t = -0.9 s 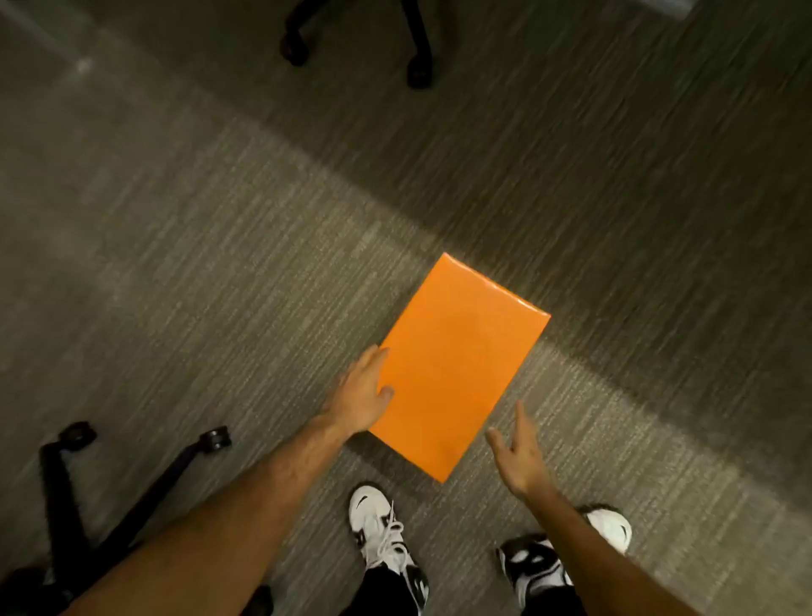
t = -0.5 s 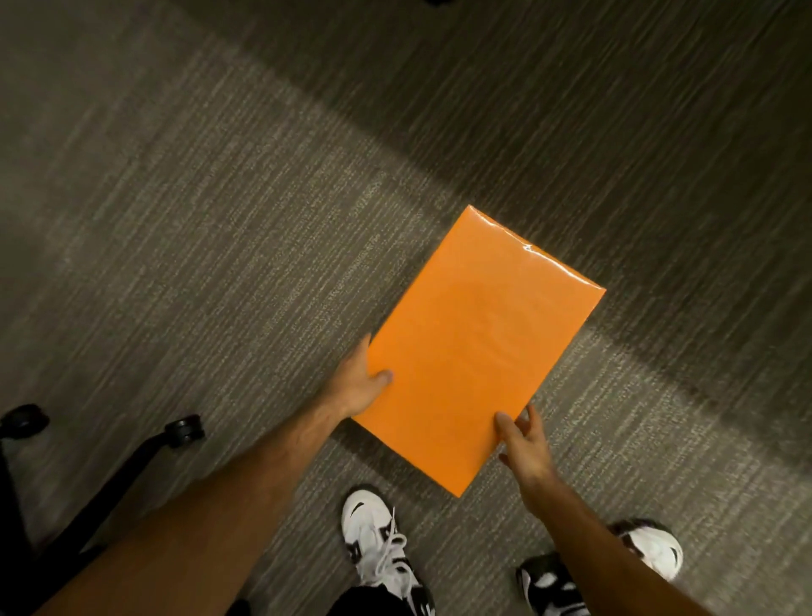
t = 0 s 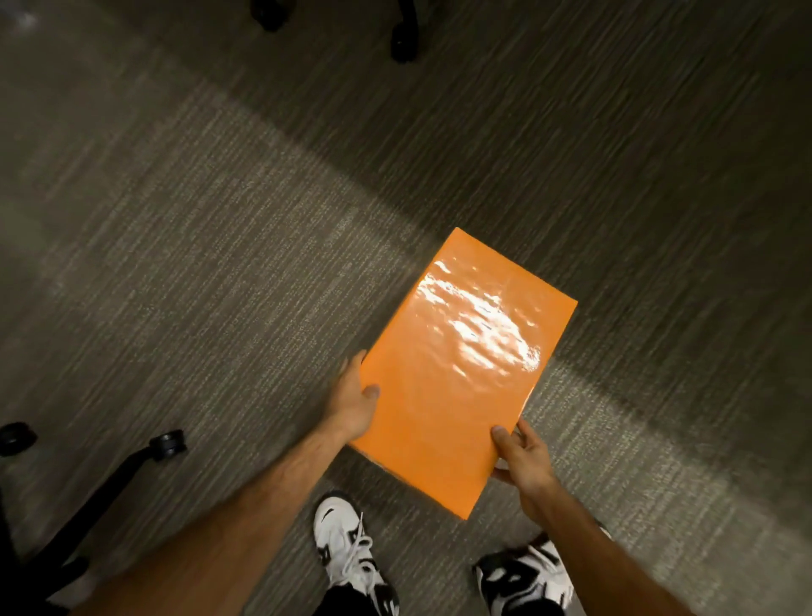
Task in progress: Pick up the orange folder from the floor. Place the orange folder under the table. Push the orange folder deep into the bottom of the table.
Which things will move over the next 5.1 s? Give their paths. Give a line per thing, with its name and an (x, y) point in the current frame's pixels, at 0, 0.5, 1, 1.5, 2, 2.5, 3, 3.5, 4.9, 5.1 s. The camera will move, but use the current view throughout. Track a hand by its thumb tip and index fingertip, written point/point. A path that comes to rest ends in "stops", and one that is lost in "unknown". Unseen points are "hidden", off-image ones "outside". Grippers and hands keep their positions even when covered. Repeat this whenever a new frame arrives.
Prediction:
orange box folder: (462, 370) outside outside outside (776, 99) (796, 86) (798, 79) (811, 48) outside outside
left hand: (378, 383)/(365, 348) (682, 247)/(635, 179) outside/(793, 2) (775, 60)/(753, 47) (711, 99)/(691, 82) (735, 155)/(751, 101) (707, 173)/(752, 98) (716, 143)/(766, 68) (759, 76)/(789, 10) (766, 74)/(784, 16)
right hand: (505, 428)/(512, 409) outside outside outside outside (738, 160)/(790, 125) (719, 194)/(798, 120) (732, 166)/(811, 87) (770, 100)/outside (766, 101)/outside

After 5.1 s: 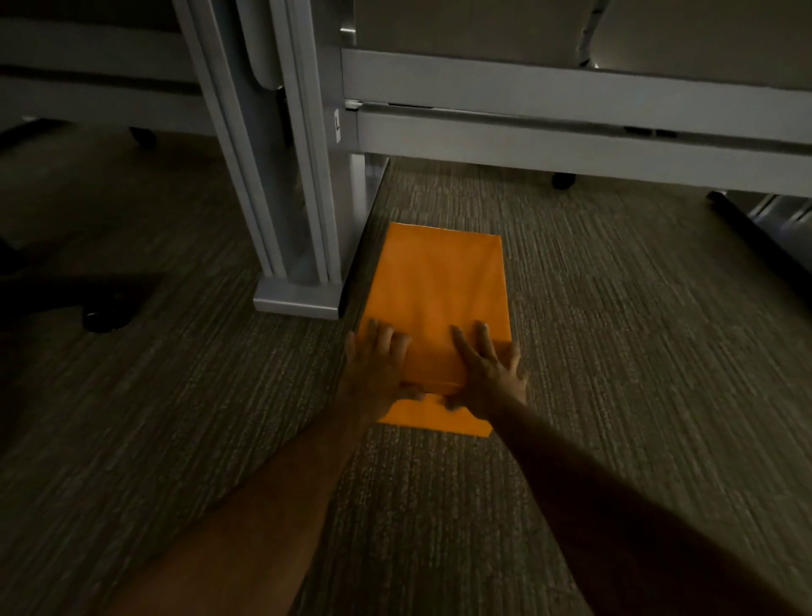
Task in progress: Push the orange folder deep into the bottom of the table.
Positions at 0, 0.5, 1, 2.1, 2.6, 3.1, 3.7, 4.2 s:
orange box folder: (439, 311) (441, 313) (439, 315) (392, 300) (394, 297) (394, 293) (394, 292) (401, 294)
left hand: (425, 394)/(405, 336) (391, 360)/(376, 325) (388, 356)/(352, 332) (337, 337)/(309, 320) (343, 345)/(328, 308) (345, 353)/(333, 318) (348, 348)/(336, 314) (334, 367)/(327, 335)
right hand: (448, 412)/(456, 329) (467, 365)/(504, 336) (456, 379)/(509, 334) (402, 376)/(455, 319) (404, 371)/(458, 314) (408, 374)/(420, 325) (412, 373)/(418, 325) (464, 433)/(472, 373)

